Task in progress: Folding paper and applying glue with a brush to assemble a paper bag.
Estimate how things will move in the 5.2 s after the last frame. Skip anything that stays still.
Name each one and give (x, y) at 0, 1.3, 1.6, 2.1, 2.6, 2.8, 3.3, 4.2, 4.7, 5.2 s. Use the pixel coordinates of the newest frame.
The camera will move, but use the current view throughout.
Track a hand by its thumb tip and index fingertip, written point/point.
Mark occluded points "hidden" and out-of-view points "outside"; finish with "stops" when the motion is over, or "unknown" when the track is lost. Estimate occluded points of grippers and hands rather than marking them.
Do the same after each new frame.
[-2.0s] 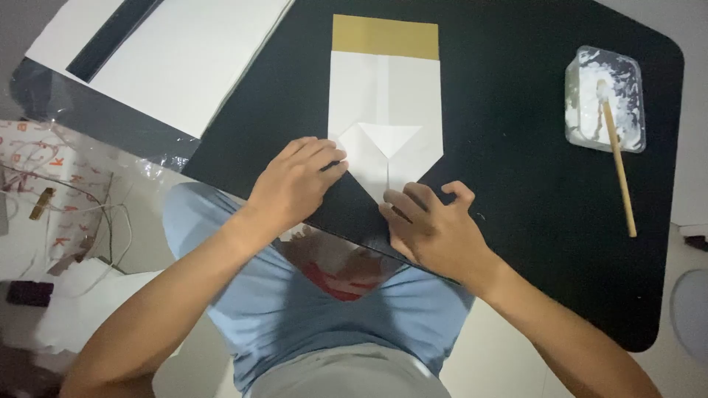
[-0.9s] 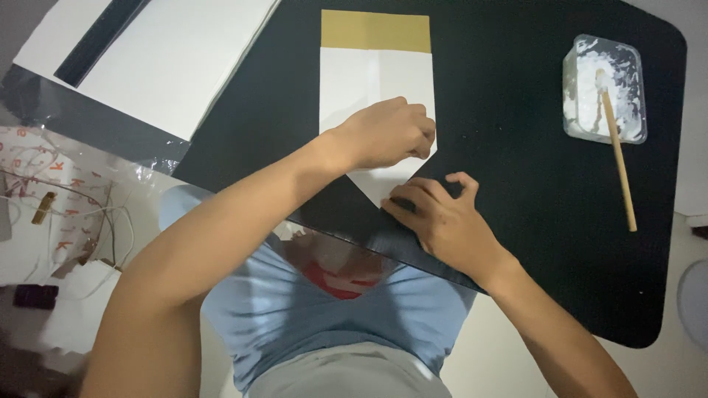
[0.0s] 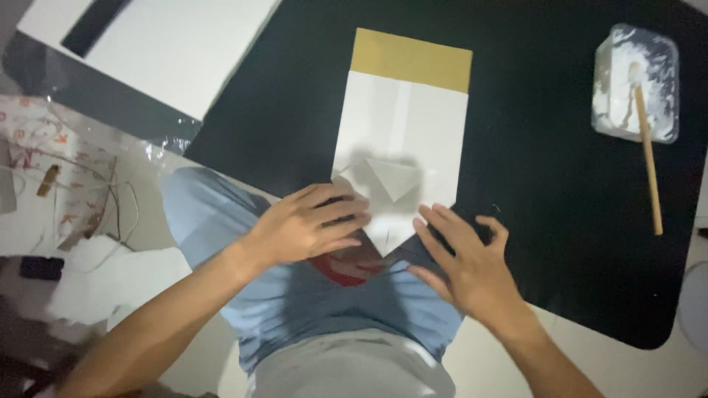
white paper bag: (398, 149) (399, 177) (400, 135) (373, 100) (372, 102) (372, 103) (369, 103) (382, 138) (390, 188) (400, 172)
yellow cardboard template: (410, 61) (410, 85) (402, 46) (331, 50) (330, 51) (329, 51) (325, 52) (374, 48) (396, 90) (407, 82)
left hand: (363, 243)/(362, 220) (369, 244)/(369, 247) (386, 252)/(375, 202) (415, 146)/(436, 150) (416, 153)/(433, 157) (428, 155)/(439, 154) (416, 149)/(438, 151) (364, 227)/(362, 202) (351, 251)/(354, 247) (378, 239)/(366, 239)
right hand: (413, 268)/(414, 225) (412, 261)/(416, 252) (411, 257)/(430, 199) (446, 175)/(442, 153) (477, 196)/(452, 192) (483, 183)/(460, 183) (480, 189)/(458, 184) (430, 240)/(425, 204) (423, 264)/(419, 252) (424, 243)/(425, 241)

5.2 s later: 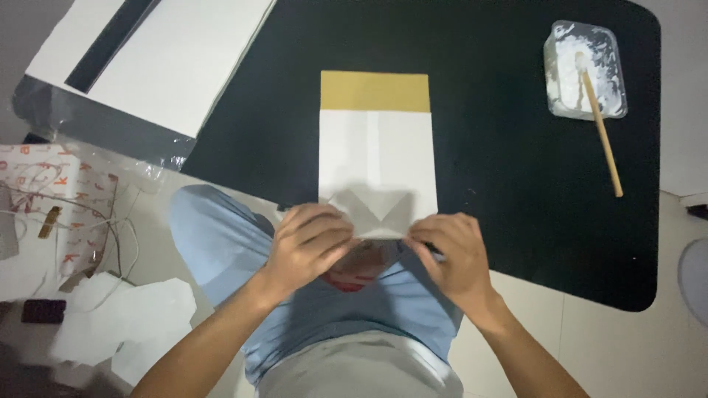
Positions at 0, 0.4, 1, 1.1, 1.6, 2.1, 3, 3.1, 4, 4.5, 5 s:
white paper bag: (377, 172) (378, 140) (371, 128) (368, 126) (371, 122) (380, 119) (377, 108) (379, 109) (374, 106) (369, 95) (369, 95)
yellow cardboard template: (375, 92) (368, 65) (360, 54) (356, 53) (362, 49) (370, 43) (347, 35) (352, 34) (344, 32) (328, 30) (329, 29)
wooden glue brush: (601, 126) (601, 126) (601, 126) (601, 126) (601, 126) (601, 126) (660, 55) (668, 61) (657, 65) (653, 72) (659, 79)
left hand: (361, 234)/(351, 237) (373, 198)/(363, 199) (355, 186)/(370, 172) (349, 187)/(370, 168) (356, 177)/(375, 159) (371, 184)/(370, 178) (372, 188)/(385, 170) (373, 186)/(383, 172) (373, 190)/(385, 177) (386, 187)/(393, 167) (385, 186)/(394, 166)
right hand: (406, 238)/(407, 235) (406, 199)/(408, 191) (349, 242)/(380, 185) (346, 242)/(379, 185) (378, 233)/(387, 181) (648, 227)/(692, 183) outside outside (704, 71)/(696, 74) (695, 75)/(694, 77) outside/(706, 122)

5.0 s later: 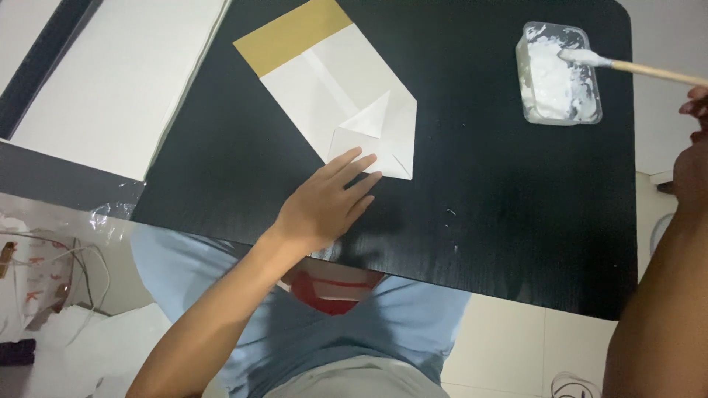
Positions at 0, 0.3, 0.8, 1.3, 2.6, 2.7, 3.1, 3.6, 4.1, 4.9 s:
wooden glue brush: (647, 71) (599, 107) (547, 134) (538, 136) (539, 146) (538, 141) (538, 160) (508, 172) stops
left hand: (370, 198)/(377, 176) (369, 196)/(377, 176) (369, 196)/(376, 178) (369, 196)/(377, 177) (363, 196)/(375, 176) (362, 195)/(374, 176) (358, 191)/(369, 171) (353, 192)/(365, 171) stops
right hand: outside/(689, 101) (681, 106)/(658, 111) (563, 132)/(557, 123) (545, 134)/(540, 127) (536, 143)/(534, 134) (535, 137)/(532, 131) (544, 157)/(546, 145) (497, 169)/(494, 157) (519, 158)/(520, 145) (503, 158)/(509, 155)

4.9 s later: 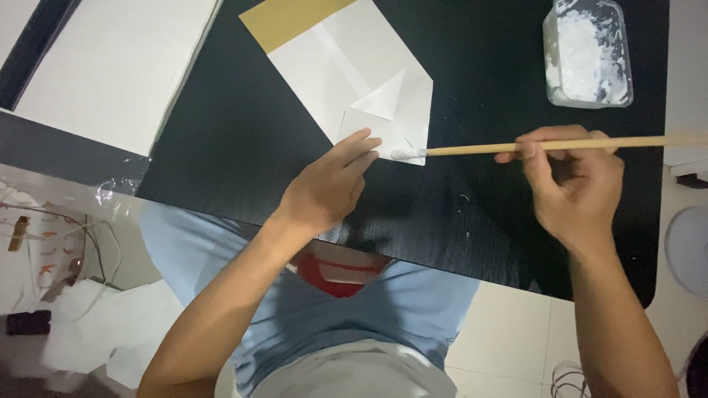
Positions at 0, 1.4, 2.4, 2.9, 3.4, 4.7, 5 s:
white paper bag: (355, 82) (355, 81) (353, 82) (354, 96) (377, 168) (372, 152) (374, 153)
yellow cardboard template: (294, 18) (296, 16) (298, 16) (310, 18) (374, 68) (371, 63) (376, 65)
wooden glue brush: (542, 146) (574, 130) (562, 161) (659, 120) (610, 125) stops
left hand: (360, 178)/(375, 155) (359, 176)/(375, 155) (359, 179)/(366, 163) (355, 187)/(369, 168) (348, 248)/(371, 216) (372, 211)/(364, 199) (368, 205)/(367, 210)
right hand: (522, 143)/(528, 140) (570, 118)/(574, 114) (522, 151)/(522, 149) (653, 135)/(656, 123) (609, 131)/(599, 113) (546, 230)/(535, 210) (378, 262)/(364, 231)

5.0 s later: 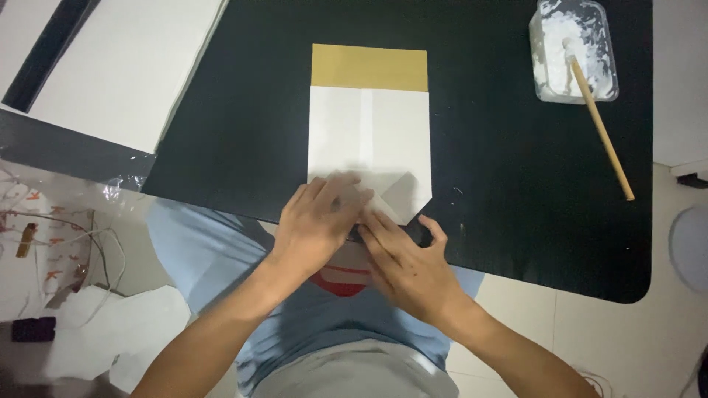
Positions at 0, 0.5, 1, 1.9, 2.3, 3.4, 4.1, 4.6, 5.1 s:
white paper bag: (368, 153) (365, 144) (367, 143) (367, 141) (364, 172) (396, 137) (383, 149) (384, 156) (382, 166)
yellow cardboard template: (370, 67) (363, 60) (366, 61) (366, 56) (363, 86) (392, 64) (367, 80) (370, 90) (369, 98)
left hand: (362, 202)/(361, 207) (353, 193)/(358, 200) (339, 203)/(368, 188) (360, 183)/(365, 182) (355, 256)/(361, 233) (370, 192)/(378, 187) (360, 199)/(370, 195) (367, 211)/(376, 205) (360, 221)/(366, 215)
right hand: (373, 260)/(359, 229) (357, 258)/(362, 205) (358, 243)/(367, 201) (374, 194)/(382, 185) (370, 265)/(370, 223) (456, 222)/(431, 187) (405, 203)/(400, 202) (385, 218)/(381, 208) (396, 228)/(387, 221)

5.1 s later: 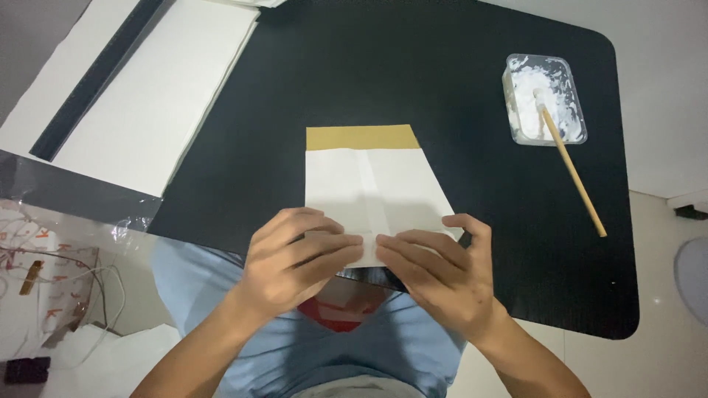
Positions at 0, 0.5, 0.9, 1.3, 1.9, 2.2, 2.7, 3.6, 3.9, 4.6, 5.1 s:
white paper bag: (374, 201) (379, 198) (398, 199) (366, 207) (336, 196) (326, 203) (389, 225) (386, 201) (324, 208) outside outside
yellow cardboard template: (361, 137) (362, 133) (385, 97) (315, 99) (255, 116) (227, 116) (177, 135) (371, 141) stops
black ruler: (93, 75) (93, 75) (93, 75) (93, 75) (93, 75) (93, 75) (93, 75) (93, 75) (93, 75) (116, 24) (41, 28)
left hand: (354, 255)/(359, 250) (352, 253)/(361, 249) (379, 266)/(370, 280) (284, 160)/(260, 114) (218, 105)/(222, 130) (191, 108)/(192, 126) outside/(26, 94) (287, 121)/(299, 99) (350, 135)/(345, 126) (134, 45)/(108, 3) (72, 7)/outside
right hand: (389, 259)/(380, 254) (416, 253)/(432, 234) (404, 260)/(400, 231) (379, 283)/(382, 251) (389, 265)/(389, 262) (382, 277)/(387, 284) (446, 283)/(448, 278) (461, 217)/(461, 199) (402, 203)/(398, 173) outside outside

